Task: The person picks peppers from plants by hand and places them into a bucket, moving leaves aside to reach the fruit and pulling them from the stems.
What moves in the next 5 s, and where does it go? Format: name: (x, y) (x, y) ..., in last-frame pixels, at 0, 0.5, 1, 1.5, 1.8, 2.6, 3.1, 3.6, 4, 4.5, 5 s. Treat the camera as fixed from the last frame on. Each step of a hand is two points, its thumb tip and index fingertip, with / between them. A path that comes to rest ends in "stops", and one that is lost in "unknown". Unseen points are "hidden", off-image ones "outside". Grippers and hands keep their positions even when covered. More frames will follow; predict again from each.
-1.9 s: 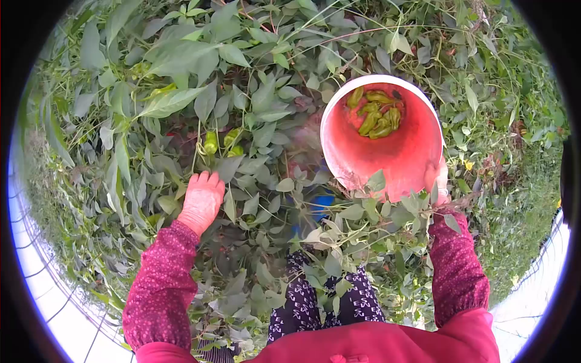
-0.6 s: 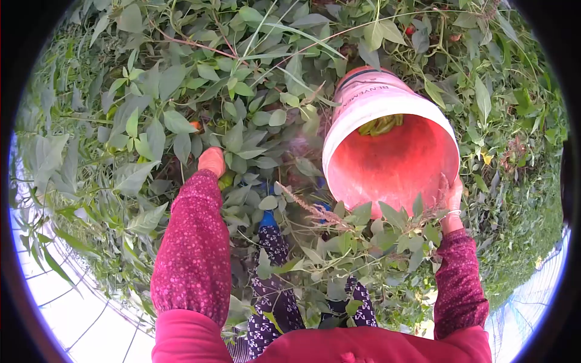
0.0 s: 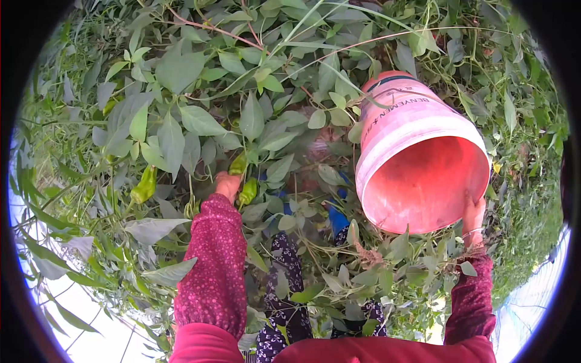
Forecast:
red plastic bucket with white rim: (420, 162) (405, 152) stops
slender light green pepper: (238, 164) (237, 158) (266, 168) (304, 182) (297, 205) (297, 220) (298, 221) (304, 217) (308, 216) (308, 219) (373, 219)
broad green pepper: hidden hidden hidden hidden hidden hidden hidden (249, 134) (233, 146) (230, 182) (328, 201)
left hand: (239, 179)/(233, 175) (239, 173)/(232, 165) (247, 187)/(236, 174) (287, 226)/(278, 203) (232, 159)/(232, 147) (243, 125)/(238, 117) (246, 114)/(247, 117) (245, 122)/(245, 126) (232, 140)/(233, 140) (225, 189)/(230, 178) (326, 253)/(306, 190)
right hand: (467, 190)/(468, 184) (470, 226)/(484, 208) (290, 230)/(283, 216) (291, 189)/(285, 185) (285, 233)/(286, 216) (288, 243)/(296, 219) (293, 239)/(297, 219) (296, 234)/(303, 216) (301, 233)/(306, 214) (303, 239)/(310, 217) (362, 246)/(364, 202)

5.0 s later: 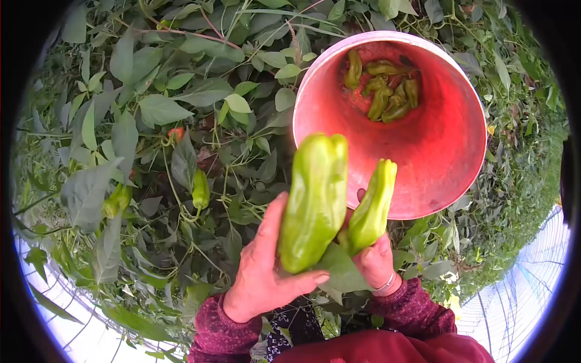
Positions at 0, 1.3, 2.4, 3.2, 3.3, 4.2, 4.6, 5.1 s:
slender light green pepper: (371, 208) (347, 100) stops
broad green pepper: (314, 201) (361, 84) stops
long tapered green pepper: hidden hidden (226, 145) (215, 166) (214, 169) hidden hidden (396, 199)
left hand: (321, 272)/(281, 199) (237, 111)/(235, 102) (229, 173)/(222, 148) (232, 196)/(234, 162) (221, 184)/(222, 149) (220, 156)/(225, 143) (208, 154)/(211, 143) (182, 154)/(176, 134)
right hand: (364, 255)/(357, 197) (313, 243)/(304, 227) (295, 230)/(285, 211) (221, 193)/(221, 163) (227, 197)/(230, 165) (245, 177)/(248, 169) (240, 193)/(249, 194) (446, 199)/(426, 170)

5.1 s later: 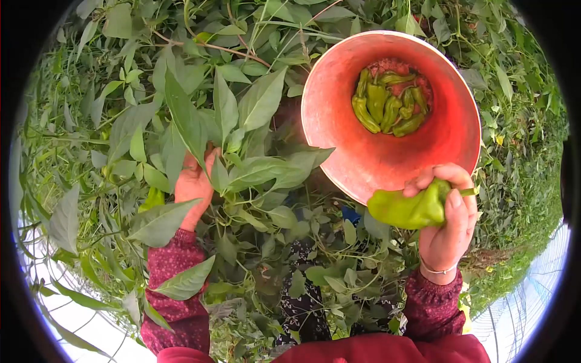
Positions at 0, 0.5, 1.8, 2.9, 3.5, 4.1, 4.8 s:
red plastic bucket with white rim: (391, 123) (391, 123) (391, 123) (391, 123) (391, 123) (407, 132) (424, 147)
long tapered green pepper: (410, 207) (382, 120) stops
left hand: (215, 159)/(209, 141) (108, 128)/(126, 121) (240, 210)/(250, 195) (216, 155)/(210, 141) (230, 144)/(232, 130) (288, 39)/(261, 7) (309, 137)/(308, 102)
right hand: (453, 194)/(436, 171) (290, 226)/(292, 175) (265, 280)/(248, 272) (273, 278)/(255, 271) (453, 160)/(473, 126) (474, 150)/(483, 128) (475, 166)/(478, 156)

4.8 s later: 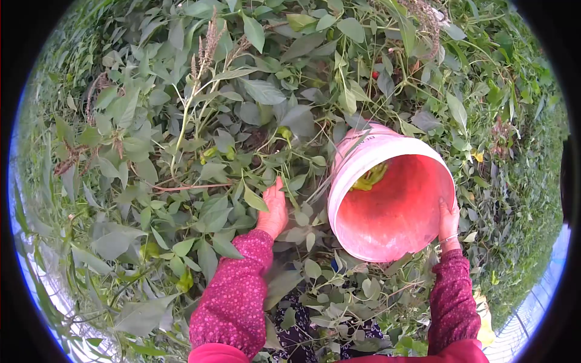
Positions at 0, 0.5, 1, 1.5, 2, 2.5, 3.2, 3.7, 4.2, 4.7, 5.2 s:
red plastic bucket with white rim: (390, 195) (349, 175) stops
long light green pepper: hidden hidden hidden (240, 186) (242, 177) (239, 200) (384, 172) (364, 140) stops
left hand: (282, 207)/(277, 179) (296, 214)/(286, 190) (295, 210)/(280, 193) (252, 264)/(260, 266) (251, 199)/(246, 170) (259, 223)/(237, 192) (362, 233)/(342, 171) (172, 285)/(161, 275) (252, 314)/(224, 294) (229, 320)/(225, 309) (160, 237)/(159, 232)
right hand: (441, 200)/(443, 189) (440, 168)/(449, 139) (223, 238)/(221, 236) (230, 243)/(229, 238) (236, 254)/(230, 240) (251, 227)/(238, 224) (255, 256)/(250, 248) (253, 261)/(255, 255) (224, 283)/(209, 276) (225, 291)/(222, 288) (229, 293)/(223, 288)

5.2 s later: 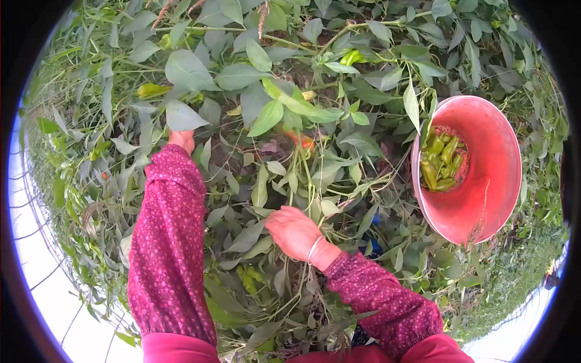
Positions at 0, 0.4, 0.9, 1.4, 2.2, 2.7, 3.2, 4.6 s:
curved green pepper: hidden hidden hidden (260, 59) (260, 59) (260, 59) (274, 87) (518, 212)
left hand: (191, 110)/(191, 104) (185, 100)/(184, 98) (192, 145)/(192, 153) (265, 90)/(265, 84) (247, 46)/(249, 42) (248, 60)/(254, 47) (244, 82)/(243, 82) (504, 245)/(509, 220)
right hand: (275, 234)/(267, 224) (273, 233)/(264, 222) (276, 234)/(267, 223) (277, 232)/(268, 222) (279, 232)/(271, 223) (280, 234)/(272, 225) (279, 234)/(271, 226) (288, 239)/(278, 228)

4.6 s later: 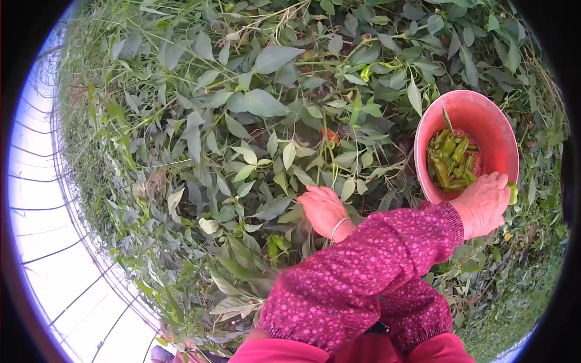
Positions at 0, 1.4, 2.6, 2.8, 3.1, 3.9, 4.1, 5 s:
ridged light green pepper: hidden hidden (271, 212) (277, 211) (286, 209) (301, 206) (275, 201) (274, 265)
left hand: (497, 222)/(500, 198) (264, 283)/(261, 260) (219, 225)/(221, 211) (276, 196)/(277, 186) (301, 213)/(302, 211) (299, 218)/(293, 214) (281, 221)/(269, 211) (266, 279)/(246, 264)
right hand: (308, 209)/(301, 199) (253, 219)/(244, 207) (319, 255)/(319, 251) (318, 255)/(318, 249) (319, 253)/(316, 247) (304, 261)/(304, 255) (299, 258)/(300, 251) (281, 272)/(273, 260)

